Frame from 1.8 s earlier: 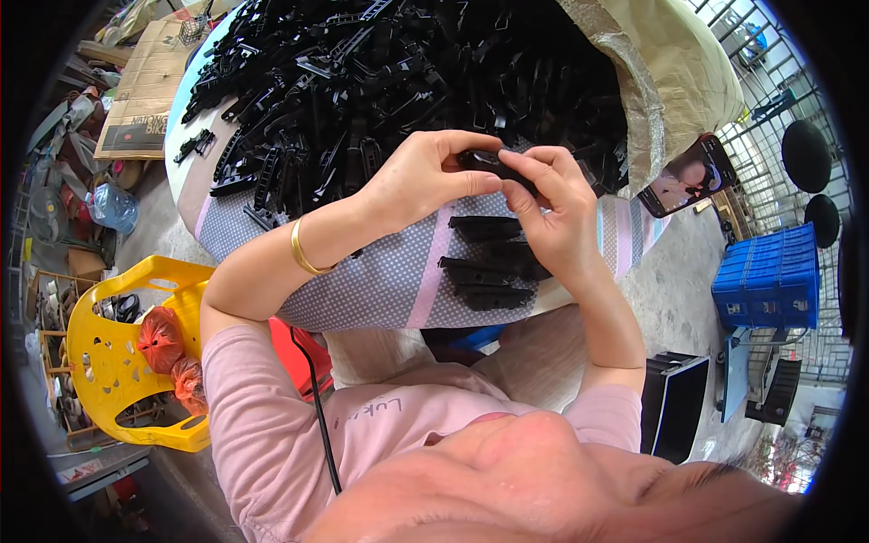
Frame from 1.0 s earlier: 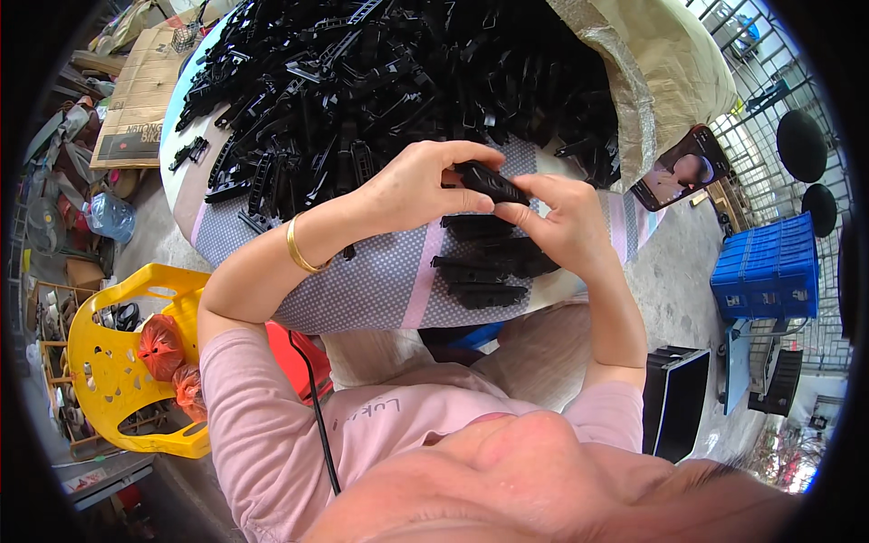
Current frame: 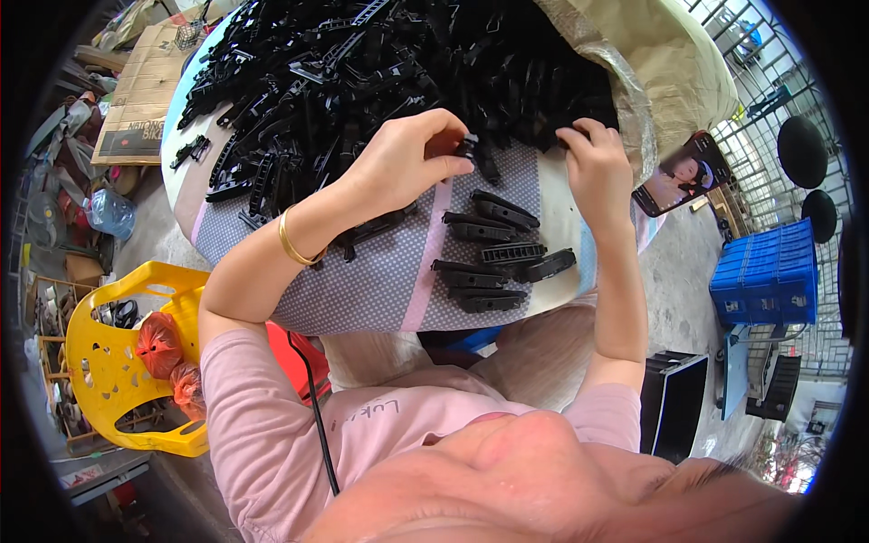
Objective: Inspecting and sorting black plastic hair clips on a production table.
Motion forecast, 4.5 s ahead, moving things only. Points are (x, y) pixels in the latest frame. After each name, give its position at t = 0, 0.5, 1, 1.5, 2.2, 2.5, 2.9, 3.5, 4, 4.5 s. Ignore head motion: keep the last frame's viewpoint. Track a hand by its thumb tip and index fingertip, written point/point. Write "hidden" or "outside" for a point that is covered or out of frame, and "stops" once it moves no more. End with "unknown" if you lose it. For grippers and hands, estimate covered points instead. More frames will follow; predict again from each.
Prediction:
black toothed hair clip: (464, 147) (474, 161) (486, 171) (492, 167) (483, 199) (442, 244) stops
black hair clip cover: (568, 138) (501, 167) (497, 172) (497, 166) (487, 199) (475, 252) hidden hidden hidden hidden
black toothed hair clip: hidden hidden hidden hidden hidden hidden (493, 153) (475, 154) (484, 178) (492, 189)
black hair clip cover: hidden hidden hidden hidden hidden (590, 162) (582, 158) (540, 165) (501, 182) (500, 198)
left hand: (459, 164)/(458, 141) (475, 170)/(476, 152) (471, 172)/(481, 149) (482, 185)/(495, 148) (476, 217)/(491, 186) (479, 237)/(484, 223) (474, 166)/(487, 155) (476, 126)/(482, 146) (485, 186)/(493, 157) (470, 204)/(495, 163)
right hand: (574, 147)/(566, 127) (538, 183)/(516, 166) (530, 188)/(512, 174) (507, 226)/(509, 153) (535, 199)/(543, 169) (583, 176)/(602, 157) (586, 170)/(592, 127) (545, 176)/(549, 148) (499, 200)/(502, 165) (495, 213)/(510, 170)

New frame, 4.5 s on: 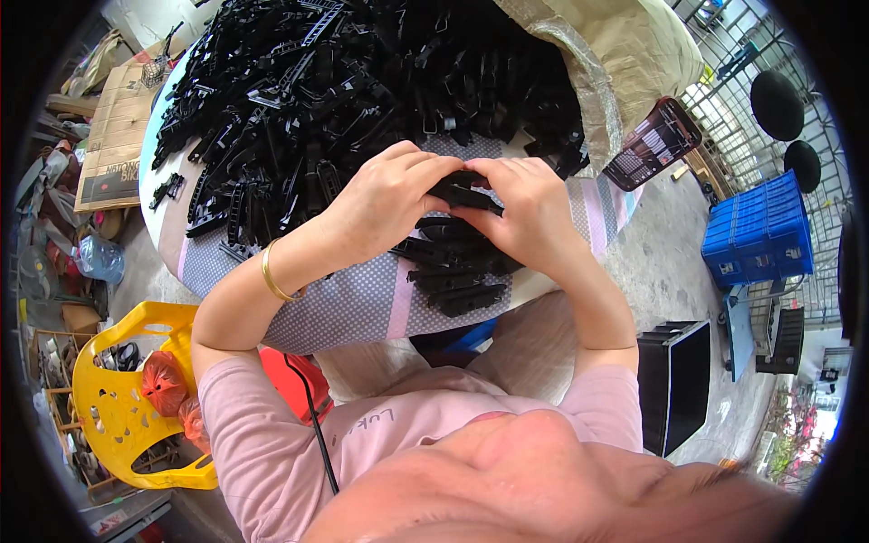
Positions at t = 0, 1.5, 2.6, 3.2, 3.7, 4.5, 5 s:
black toothed hair clip: (462, 187) (446, 277) hidden hidden hidden hidden hidden
black toothed hair clip: hidden (435, 144) (452, 164) (458, 175) (468, 167) (495, 196) (495, 196)
black hair clip cover: hidden (512, 168) (469, 169) (468, 179) (472, 171) (495, 198) (495, 198)
black hair clip cover: hidden hidden hidden hidden hidden (532, 139) (486, 159)
left hand: (437, 206)/(456, 162) (420, 154)/(437, 145) (438, 154)/(463, 154) (452, 190)/(456, 156) (455, 194)/(469, 140) (431, 167)/(438, 145) (436, 172)/(448, 148)
right hand: (465, 211)/(473, 166) (515, 182)/(512, 154) (473, 193)/(470, 157) (467, 196)/(475, 137) (489, 192)/(490, 157) (541, 149)/(534, 132) (495, 152)/(488, 140)

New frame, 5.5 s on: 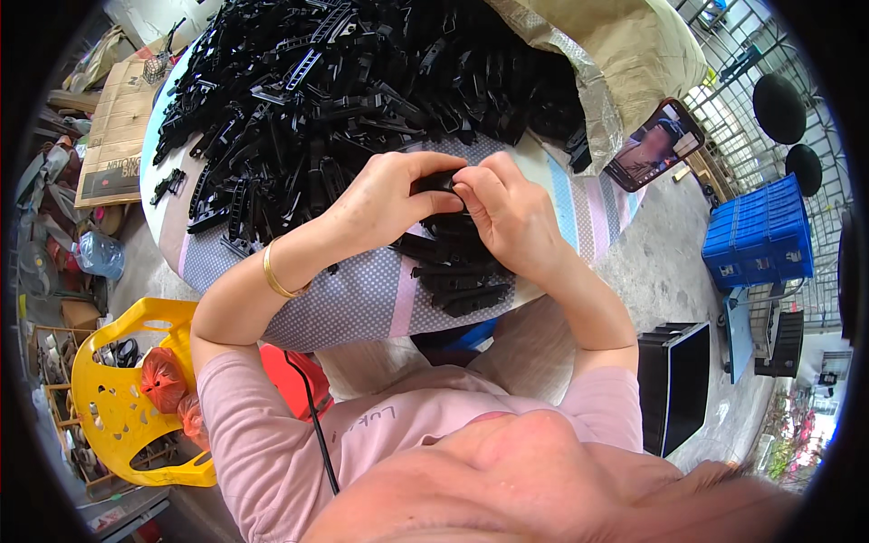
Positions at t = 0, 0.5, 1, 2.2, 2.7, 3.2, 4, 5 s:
black toothed hair clip: (440, 182) (474, 189) (470, 189) (454, 284) stops
black hair clip cover: (459, 183) (480, 194) (472, 191) hidden hidden hidden hidden hidden
black toothed hair clip: hidden hidden hidden hidden (451, 153) (451, 170) (472, 217) (470, 200)
black hair clip cover: hidden hidden hidden (505, 142) (493, 168) (465, 171) (480, 217) (470, 200)
left hand: (451, 205)/(455, 165) (441, 203)/(465, 160) (447, 207)/(468, 168) (382, 131)/(387, 119) (437, 128)/(459, 129) (450, 192)/(450, 160) (390, 162)/(418, 155) (419, 134)/(432, 115)
right hand: (460, 191)/(463, 179) (478, 216)/(482, 167) (482, 210)/(486, 172) (510, 166)/(507, 134) (487, 194)/(501, 154) (476, 194)/(473, 159) (502, 236)/(493, 204) (491, 142)/(489, 112)

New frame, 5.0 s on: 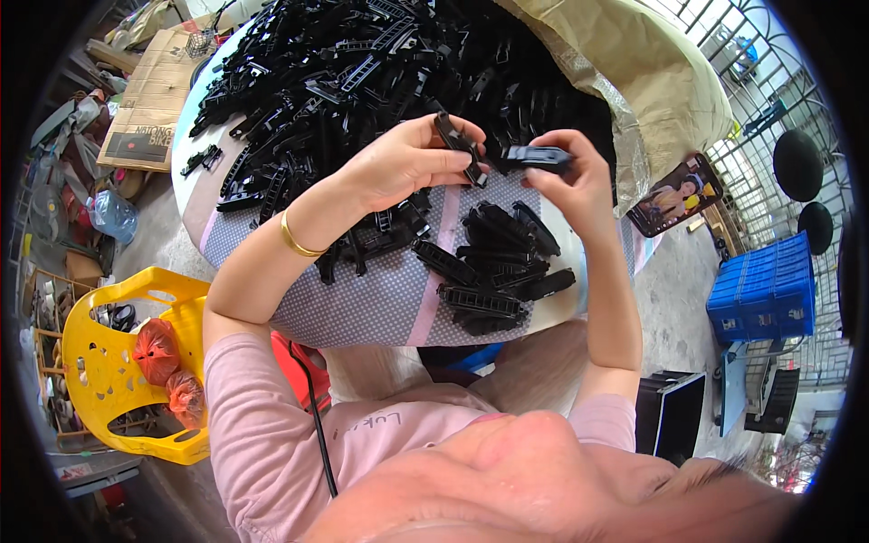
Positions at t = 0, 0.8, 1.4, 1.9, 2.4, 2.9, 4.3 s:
black toothed hair clip: (459, 148) (479, 172) (497, 187) (512, 213) (510, 213) hidden hidden
black hair clip cover: (535, 157) (494, 179) (501, 190) (515, 213) (512, 213) hidden hidden
black toothed hair clip: hidden hidden hidden hidden (436, 148) (409, 133) (441, 146)
black hair clip cover: hidden hidden hidden hidden hidden (509, 113) (454, 148)
left hand: (467, 156)/(481, 139) (475, 189)/(487, 156) (485, 206)/(500, 166) (398, 226)/(418, 204) (436, 157)/(429, 138) (417, 124)/(431, 127) (428, 171)/(436, 126)
right hand: (531, 174)/(533, 145) (492, 196)/(508, 150) (506, 211)/(514, 175) (520, 215)/(511, 195) (485, 156)/(501, 138) (501, 150)/(500, 146) (457, 165)/(479, 116)

